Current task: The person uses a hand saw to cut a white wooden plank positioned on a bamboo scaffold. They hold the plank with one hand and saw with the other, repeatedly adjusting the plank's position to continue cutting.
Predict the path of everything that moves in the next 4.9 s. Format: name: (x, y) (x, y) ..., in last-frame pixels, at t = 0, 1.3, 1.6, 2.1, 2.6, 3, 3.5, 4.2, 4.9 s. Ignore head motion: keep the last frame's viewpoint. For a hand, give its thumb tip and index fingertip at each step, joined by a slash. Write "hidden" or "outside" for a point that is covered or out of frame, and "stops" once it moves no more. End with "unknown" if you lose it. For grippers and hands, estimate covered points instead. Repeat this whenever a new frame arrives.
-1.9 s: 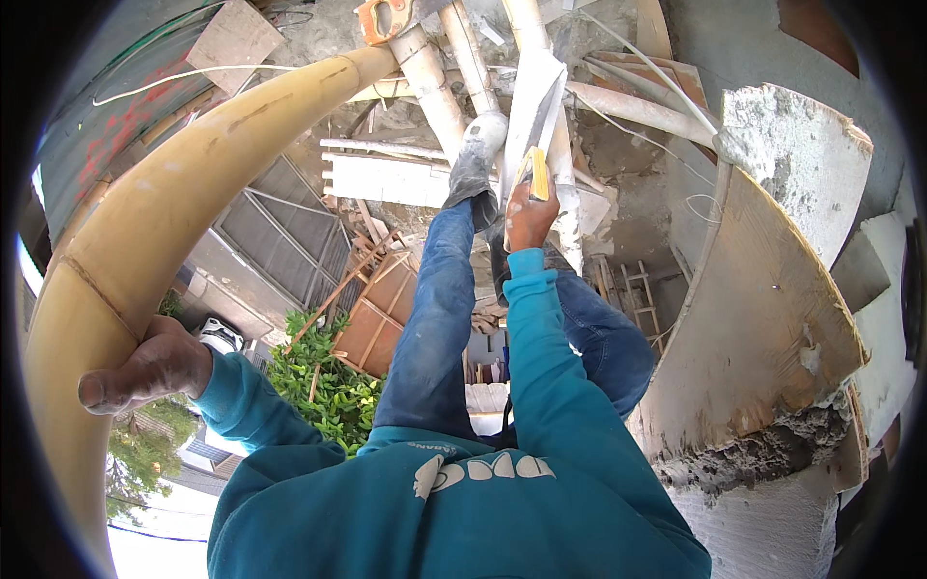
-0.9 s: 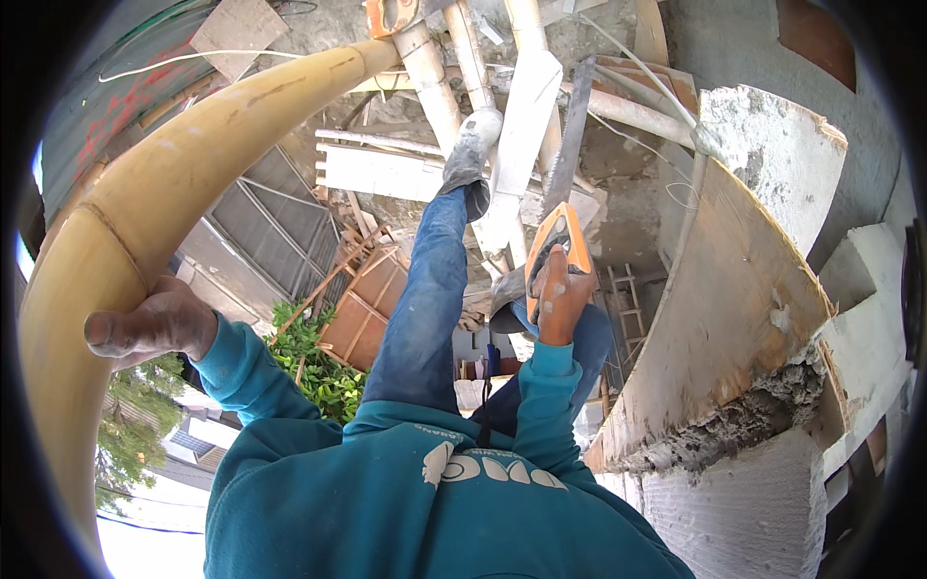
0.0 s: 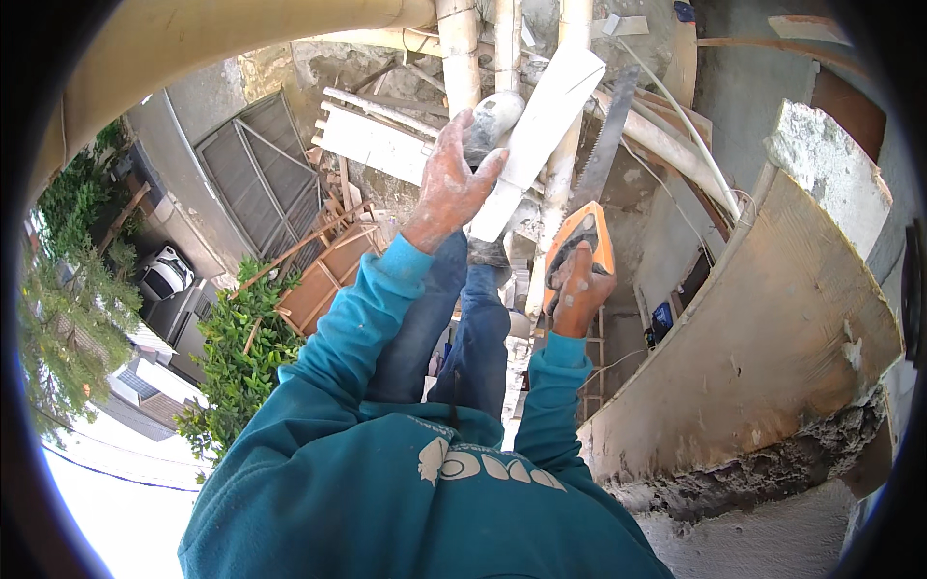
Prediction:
white rectangular plank block: (540, 138) (573, 100) (602, 126) (603, 158) (603, 154) (605, 134) (591, 113) (579, 90) (569, 99)
hand saw with yellow-orange and black handle: (594, 177) (637, 179) (634, 182) (640, 194) (647, 207) (640, 185) (631, 165) (623, 127) (619, 93)
left hand: (502, 156)/(462, 112) (553, 168)/(520, 132) (556, 208)/(516, 142) (553, 197)/(545, 146) (562, 131)/(536, 132) (561, 123)/(546, 113) (536, 144)/(534, 134) (540, 162)/(516, 129) (534, 172)/(515, 132)
right hand: (579, 246)/(582, 239) (627, 212)/(626, 205) (646, 168)/(641, 163) (663, 203)/(643, 192) (606, 196)/(643, 199) (561, 171)/(611, 189) (556, 134)/(597, 161) (548, 100)/(585, 125) (608, 166)/(625, 164)

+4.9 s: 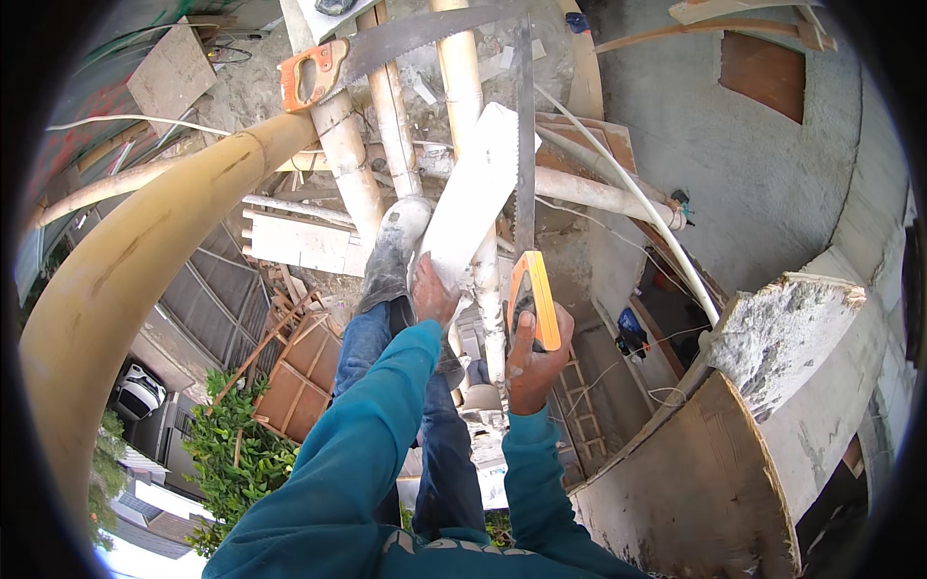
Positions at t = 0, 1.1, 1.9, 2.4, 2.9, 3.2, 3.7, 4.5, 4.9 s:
hand saw with yellow-orange and black handle: (524, 217) (521, 213) (520, 258) (510, 265) (509, 247) (501, 168) (506, 169) (500, 144) (508, 175)
right hand: (525, 317)/(544, 301) (530, 310)/(549, 280) (525, 363)/(543, 331) (505, 379)/(527, 343) (507, 371)/(533, 322) (493, 275)/(518, 228) (517, 274)/(538, 228) (497, 232)/(522, 188) (512, 263)/(533, 219)

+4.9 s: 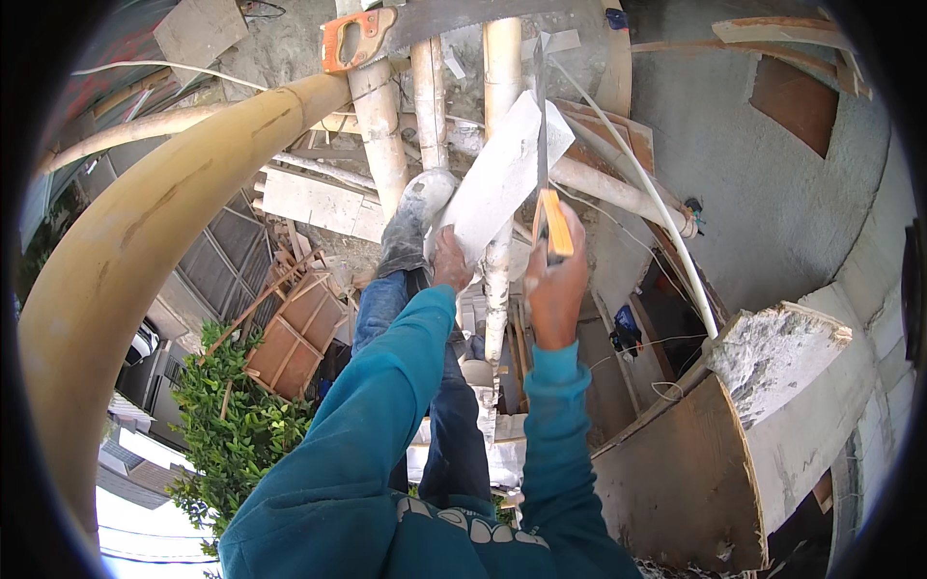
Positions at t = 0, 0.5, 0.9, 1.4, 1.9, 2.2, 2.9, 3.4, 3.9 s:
white rectangular plank block: (501, 179) (499, 179) (498, 178) (497, 177) (499, 178) (496, 182) (499, 174) (498, 169) (496, 160)
hand saw with yellow-orange and black handle: (543, 162) (542, 238) (543, 145) (542, 142) (542, 144) (539, 102) (537, 217) (524, 227) (521, 365)
left hand: (474, 265)/(449, 227) (475, 265)/(447, 226) (476, 257)/(450, 218) (474, 264)/(447, 225) (476, 264)/(448, 225) (474, 275)/(445, 235) (472, 248)/(447, 210) (479, 249)/(443, 204) (475, 241)/(444, 201)
right hand: (537, 245)/(561, 206) (535, 335)/(569, 283) (529, 241)/(563, 201) (544, 218)/(568, 181) (553, 213)/(569, 178) (546, 142)/(554, 130) (531, 287)/(556, 250) (513, 269)/(544, 241) (505, 437)/(527, 416)

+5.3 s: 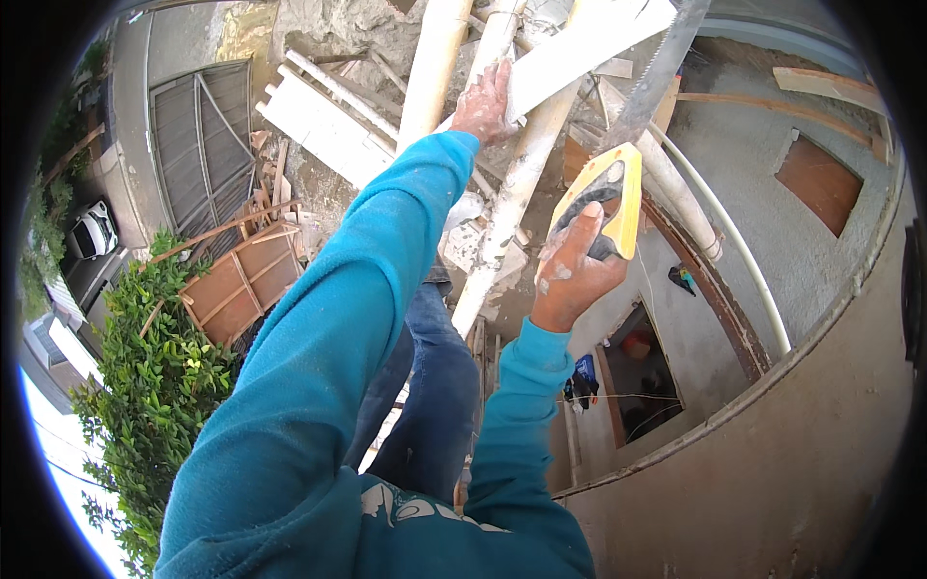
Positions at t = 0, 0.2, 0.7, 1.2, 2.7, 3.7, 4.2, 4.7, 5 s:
white rectangular plank block: (562, 58) (556, 66) (557, 72) (559, 72) (506, 44) (477, 28) (481, 31) stops
hand saw with yellow-orange and black handle: (630, 123) (639, 130) (633, 132) (639, 132) (539, 114) (577, 93) (594, 58) (580, 28) (579, 25)
left hand: (514, 128)/(503, 61) (517, 127)/(506, 63) (518, 130)/(506, 68) (516, 132)/(503, 69) (471, 56)/outside (448, 13)/(445, 6) (450, 17)/(447, 11) (452, 20)/(446, 10) (454, 23)/(448, 13)
right hand: (587, 213)/(613, 201) (606, 212)/(619, 204) (597, 214)/(613, 207) (589, 208)/(608, 205) (489, 189)/(525, 171) (596, 175)/(608, 159) (635, 126)/(644, 122) (632, 99)/(639, 97) (631, 101)/(638, 98)

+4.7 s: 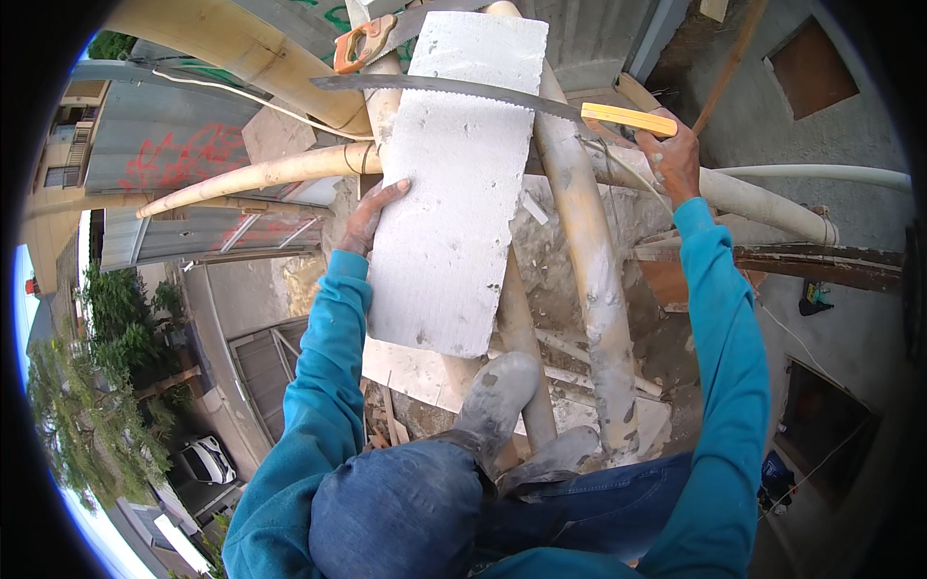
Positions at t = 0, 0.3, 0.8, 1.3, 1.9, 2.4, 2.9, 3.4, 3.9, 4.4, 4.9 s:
white rectangular plank block: (453, 185) (456, 183) (457, 186) (462, 184) (458, 185) (460, 188) (476, 179) (500, 178) (520, 165) (525, 171) (538, 172)
hand saw with yellow-orange and black handle: (529, 101) (527, 99) (524, 101) (523, 103) (522, 101) (586, 129) (746, 135) (768, 183) (700, 181) (585, 106) (575, 75)
left hand: (407, 182)/(410, 181) (410, 184)/(412, 183) (411, 183)/(417, 178) (412, 184)/(415, 180) (411, 183)/(415, 180) (411, 181)/(419, 176) (445, 190)/(419, 167) (503, 197)/(442, 157) (539, 210)/(466, 150) (545, 234)/(470, 159) (554, 241)/(481, 158)
right hand: (640, 129)/(643, 123) (640, 132)/(644, 126) (644, 126)/(650, 119) (644, 126)/(650, 121) (642, 128)/(651, 125) (711, 179)/(715, 177) (789, 276)/(786, 265) (783, 357)/(780, 343) (701, 341)/(703, 328) (591, 263)/(611, 250) (597, 206)/(614, 195)

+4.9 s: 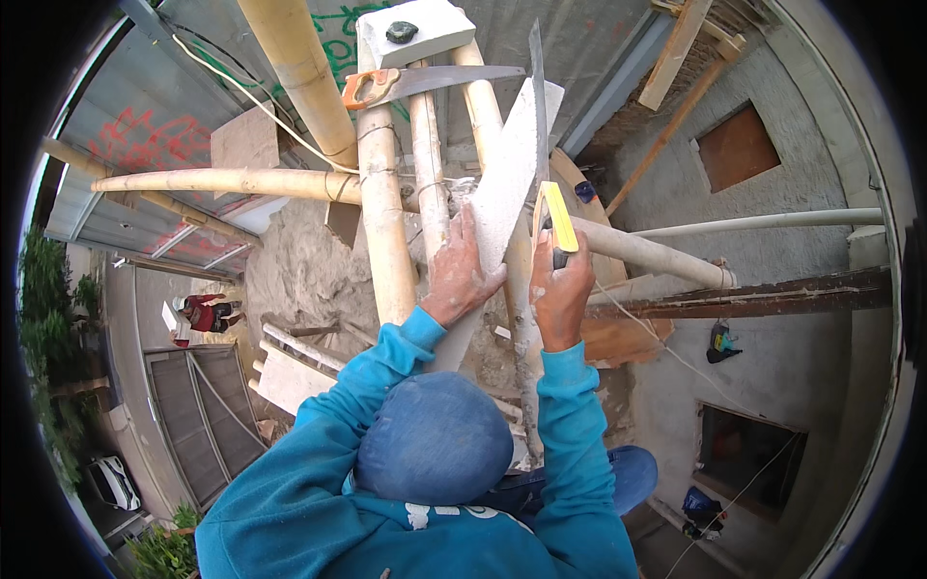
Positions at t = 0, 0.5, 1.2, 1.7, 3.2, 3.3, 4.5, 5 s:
white rectangular plank block: (497, 217) (499, 203) (495, 196) (500, 201) (484, 210) (486, 208) (474, 205) (475, 200)
hand saw with yellow-orange and black handle: (543, 156) (547, 148) (543, 131) (549, 181) (542, 231) (543, 232) (520, 236) (521, 252)
left hand: (501, 269)/(458, 202) (506, 273)/(465, 207) (509, 277)/(469, 212) (502, 271)/(461, 207) (487, 272)/(445, 210) (487, 271)/(446, 209) (480, 262)/(436, 195) (479, 266)/(435, 201)
right hand: (544, 236)/(553, 232) (557, 233)/(583, 215) (560, 208)/(578, 179) (561, 278)/(582, 242) (542, 327)/(567, 289) (543, 329)/(568, 291) (517, 334)/(543, 293) (519, 374)/(541, 335)

